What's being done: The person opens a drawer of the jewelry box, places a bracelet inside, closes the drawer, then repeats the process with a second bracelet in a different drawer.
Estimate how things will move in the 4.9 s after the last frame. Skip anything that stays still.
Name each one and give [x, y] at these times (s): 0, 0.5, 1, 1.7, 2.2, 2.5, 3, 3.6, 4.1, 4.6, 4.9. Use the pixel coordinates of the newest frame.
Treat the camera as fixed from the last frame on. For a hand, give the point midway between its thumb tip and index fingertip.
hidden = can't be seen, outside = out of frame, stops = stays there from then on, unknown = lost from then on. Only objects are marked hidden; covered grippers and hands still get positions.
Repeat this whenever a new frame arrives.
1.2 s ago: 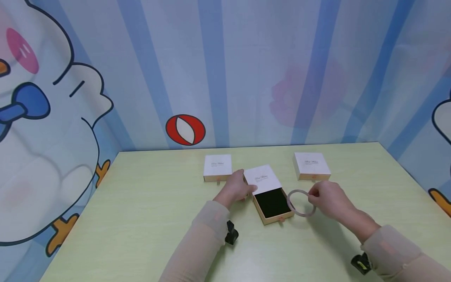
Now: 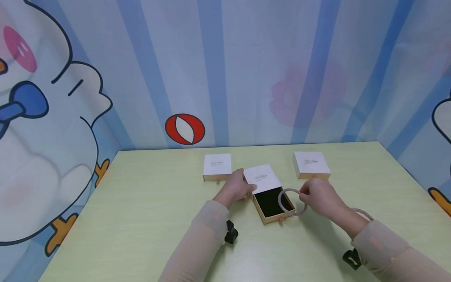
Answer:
pale bangle bracelet: [292, 202] [289, 201] [284, 200] [280, 200] [276, 201] [275, 201] [274, 203] stops
right hand: [294, 192] [291, 191] [288, 191] [282, 188] [279, 189] [278, 190] [277, 192] [276, 193] stops

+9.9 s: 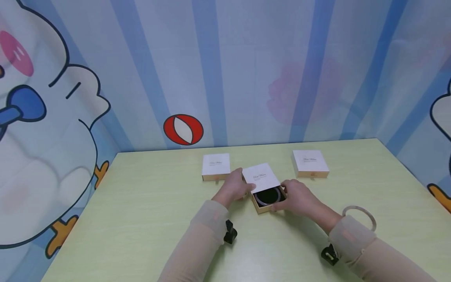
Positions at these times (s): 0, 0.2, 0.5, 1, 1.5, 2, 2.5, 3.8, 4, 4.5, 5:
right hand: [270, 196] [271, 195] [271, 195] [270, 194] [269, 192] [268, 192] [268, 191] [266, 190] [266, 189] [266, 189] [270, 186]

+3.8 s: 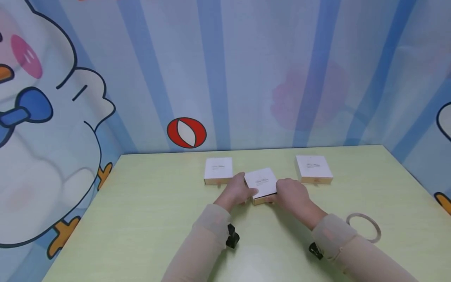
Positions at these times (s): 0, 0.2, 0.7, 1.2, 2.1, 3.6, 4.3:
white jewelry box with drawer: [262, 185] [263, 185] [263, 185] [263, 184] [262, 182] [260, 169] [260, 169]
left hand: [248, 178] [248, 178] [248, 179] [251, 184] [254, 188] [251, 170] [253, 171]
right hand: [269, 194] [269, 193] [269, 193] [273, 191] [270, 183] [267, 171] [267, 171]

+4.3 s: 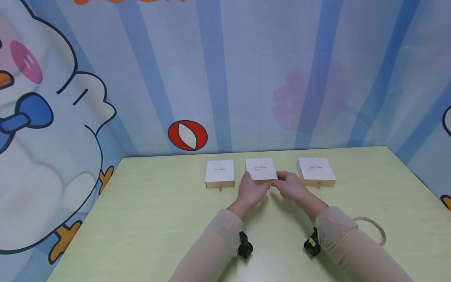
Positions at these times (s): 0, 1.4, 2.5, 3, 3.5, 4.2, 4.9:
left hand: [255, 173] [272, 173] unknown
right hand: [269, 174] [287, 172] [302, 169] [310, 168] [316, 169] [320, 172] [319, 173]

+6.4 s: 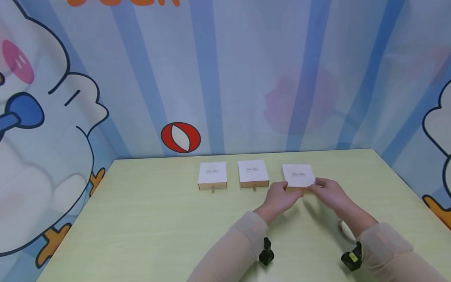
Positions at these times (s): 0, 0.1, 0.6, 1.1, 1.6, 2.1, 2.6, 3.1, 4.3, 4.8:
white jewelry box with drawer: [299, 178] [299, 179] [297, 181] [295, 184] [295, 185] [295, 186] [295, 189] stops
left hand: [290, 184] [291, 184] [291, 187] [281, 186] [280, 189] [280, 190] [278, 189] [281, 188] [278, 182] [278, 182]

